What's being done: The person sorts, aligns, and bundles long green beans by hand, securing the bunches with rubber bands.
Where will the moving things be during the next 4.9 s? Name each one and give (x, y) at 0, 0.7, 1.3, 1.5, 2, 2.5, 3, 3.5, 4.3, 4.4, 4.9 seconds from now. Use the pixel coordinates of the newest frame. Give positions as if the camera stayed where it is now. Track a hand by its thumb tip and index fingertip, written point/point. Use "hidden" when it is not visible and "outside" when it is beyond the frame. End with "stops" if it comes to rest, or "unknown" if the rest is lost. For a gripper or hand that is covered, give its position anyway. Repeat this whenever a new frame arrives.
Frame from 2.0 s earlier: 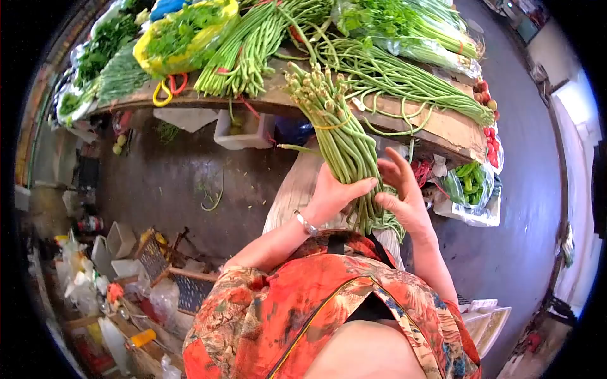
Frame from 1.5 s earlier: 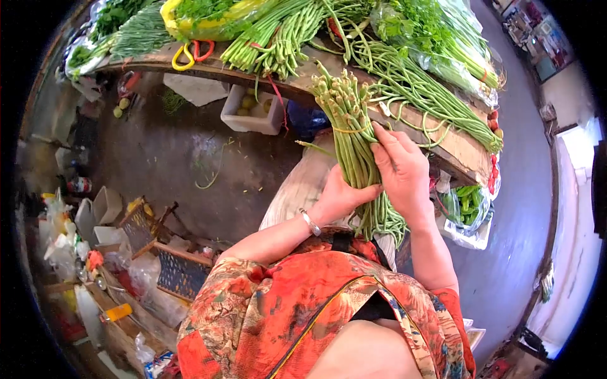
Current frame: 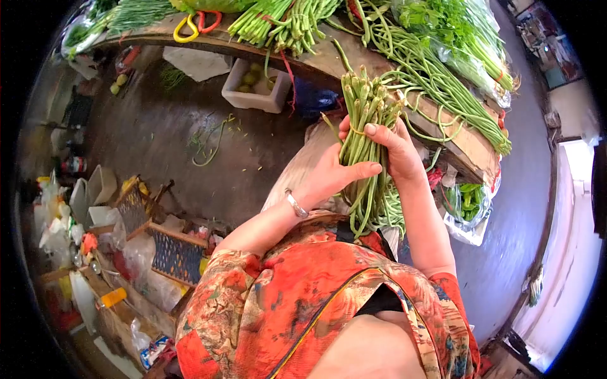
bunch of long green beans: (365, 156) (355, 159) (353, 170) (346, 167) (337, 168) (335, 168) (320, 162) (320, 167) (324, 174) (323, 174) (321, 165)
yellow rubber band: (362, 135) (355, 133) (348, 132) (326, 122) (296, 127) (297, 128) (292, 125) hidden hidden hidden (288, 127)
single long green bean: (330, 125) (337, 144) (344, 164) (334, 176) (458, 205) (377, 157) (359, 149) (357, 146) (353, 144) (351, 144) hidden
left hand: (375, 168)/(374, 150) (363, 150)/(353, 130) (338, 146)/(356, 117) (326, 128)/(335, 115) (294, 130)/(300, 126) (295, 133)/(299, 125) (287, 133)/(285, 133) (281, 132)/(278, 132) (283, 134)/(280, 133) (284, 133)/(281, 132) (285, 140)/(285, 133)
right hand: (368, 127)/(354, 112) (336, 131)/(330, 108) (358, 168)/(366, 159) (368, 169)/(367, 167) unknown

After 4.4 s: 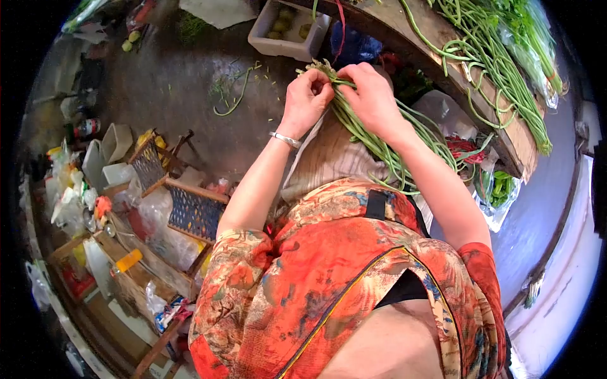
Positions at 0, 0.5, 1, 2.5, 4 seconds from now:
bunch of long green beans: (372, 140) (371, 131) (384, 111) (377, 179) (377, 198)
yellow rubber band: hidden (335, 81) (350, 66) (328, 164) (336, 206)
left hand: (329, 88)/(324, 86) (331, 96)/(331, 88) (358, 107)/(342, 73) (388, 93)/(389, 91) (429, 134)/(435, 125)
right hand: (346, 86)/(345, 78) (359, 100)/(362, 79) (394, 135)/(394, 96) (409, 212)/(387, 164) (391, 153)/(385, 144)

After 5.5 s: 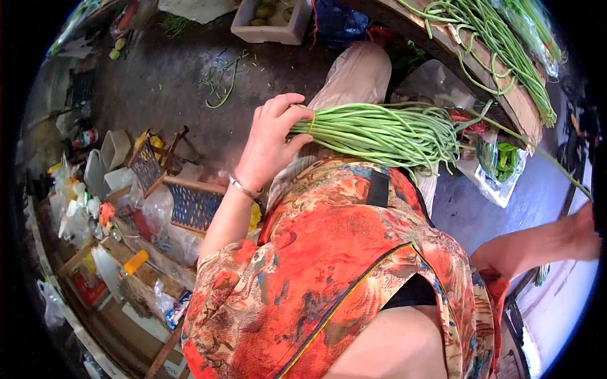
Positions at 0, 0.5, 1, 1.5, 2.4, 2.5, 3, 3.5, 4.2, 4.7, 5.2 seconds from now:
bunch of long green beans: (375, 133) (430, 129) (421, 135) (396, 131) (392, 129) (394, 129) (389, 128) (387, 128) (385, 126) (384, 127) (352, 127)
left hand: (307, 139)/(309, 116) (312, 128)/(312, 124) (310, 130)/(304, 128) (307, 130)/(300, 128) (302, 131)/(297, 129) (302, 131)/(297, 128) (299, 132)/(295, 127) (300, 131)/(295, 126) (300, 137)/(299, 130) (303, 143)/(303, 129) (296, 150)/(294, 139)

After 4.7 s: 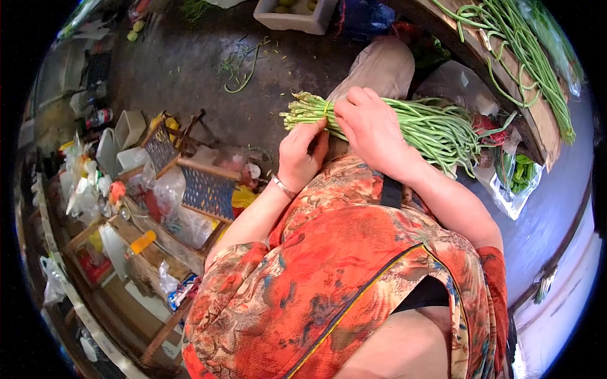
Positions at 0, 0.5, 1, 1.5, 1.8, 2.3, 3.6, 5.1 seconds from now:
bunch of long green beans: (408, 128) (376, 125) (396, 109) (489, 99) (480, 117) (472, 123) (457, 126) (471, 142)
yellow rubber band: (326, 112) (325, 114) (378, 101) (477, 105) (470, 127) (454, 126) (454, 132) (456, 149)
left hand: (323, 136)/(324, 123) (316, 143)/(314, 131) (392, 128)/(381, 75) (498, 127)/(503, 79) (479, 140)/(487, 105) (471, 146)/(479, 99) (471, 154)/(477, 111) (474, 170)/(486, 132)
right hand: (342, 119)/(346, 115) (350, 115)/(356, 86) (378, 127)/(405, 90) (503, 139)/(521, 121) (499, 136)/(517, 121) (507, 127)/(514, 116) (492, 136)/(497, 115) (492, 151)/(503, 155)

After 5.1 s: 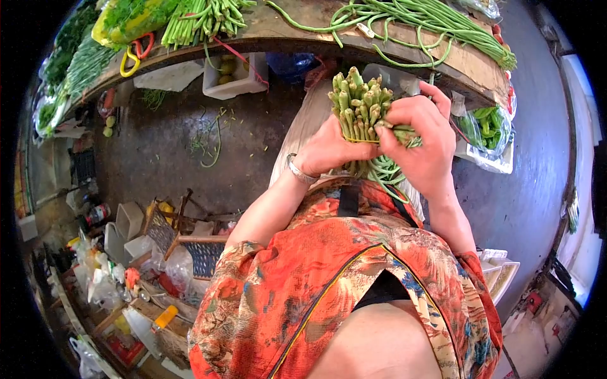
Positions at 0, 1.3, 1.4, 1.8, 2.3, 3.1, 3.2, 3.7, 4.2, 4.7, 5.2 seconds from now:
bunch of long green beans: (365, 128) (373, 132) (373, 133) (374, 132) (374, 135) (367, 135) (364, 131) (360, 131) (361, 134) (359, 130) (373, 139)
yellow rubber band: (360, 140) (375, 145) (376, 147) (377, 146) (378, 146) (371, 139) (365, 130) (362, 118) (362, 121) (374, 132) (405, 148)
left hand: (384, 149)/(386, 110) (385, 153)/(386, 126) (386, 154)/(386, 127) (387, 154)/(387, 127) (387, 160)/(388, 130) (377, 157)/(384, 122) (369, 148)/(376, 122) (370, 130)/(371, 113) (372, 130)/(376, 117) (360, 145)/(368, 121) (374, 154)/(390, 127)
right hand: (386, 124)/(394, 120) (393, 124)/(393, 109) (393, 124)/(393, 108) (393, 126)/(393, 110) (396, 128)/(398, 116) (388, 126)/(402, 77) (387, 133)/(395, 84) (380, 135)/(389, 107) (378, 126)/(379, 120) (379, 137)/(386, 128) (395, 156)/(407, 148)

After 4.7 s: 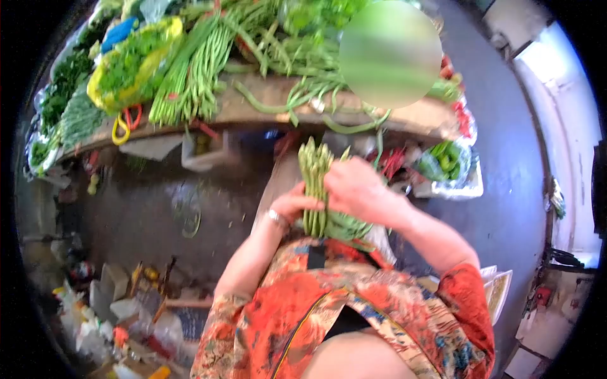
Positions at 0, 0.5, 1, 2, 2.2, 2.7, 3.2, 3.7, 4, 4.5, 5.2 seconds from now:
bunch of long green beans: (318, 194) (330, 200) (343, 209) (372, 200) (368, 211) (348, 192) (332, 189) (332, 185) (328, 187) (330, 190) (329, 193)
yellow rubber band: (318, 197) (333, 204) (352, 214) (395, 194) (454, 119) (414, 106) (406, 113) stops
left hand: (320, 207)/(326, 185) (332, 212)/(344, 187) (340, 234)/(367, 219) (368, 241)/(380, 228) (360, 256)/(376, 245) (343, 208)/(350, 191) (327, 201)/(338, 183) (336, 203)/(336, 179) (328, 198)/(326, 178) stops
right hand: (334, 198)/(338, 189) (347, 211)/(356, 203) (363, 220)/(367, 212) (402, 193)/(404, 201) (460, 119)/(459, 122) (415, 108)/(411, 106) (403, 103)/(408, 82) (321, 196)/(323, 170) (328, 185)/(328, 174) (334, 187)/(331, 175) (334, 186)/(332, 177)

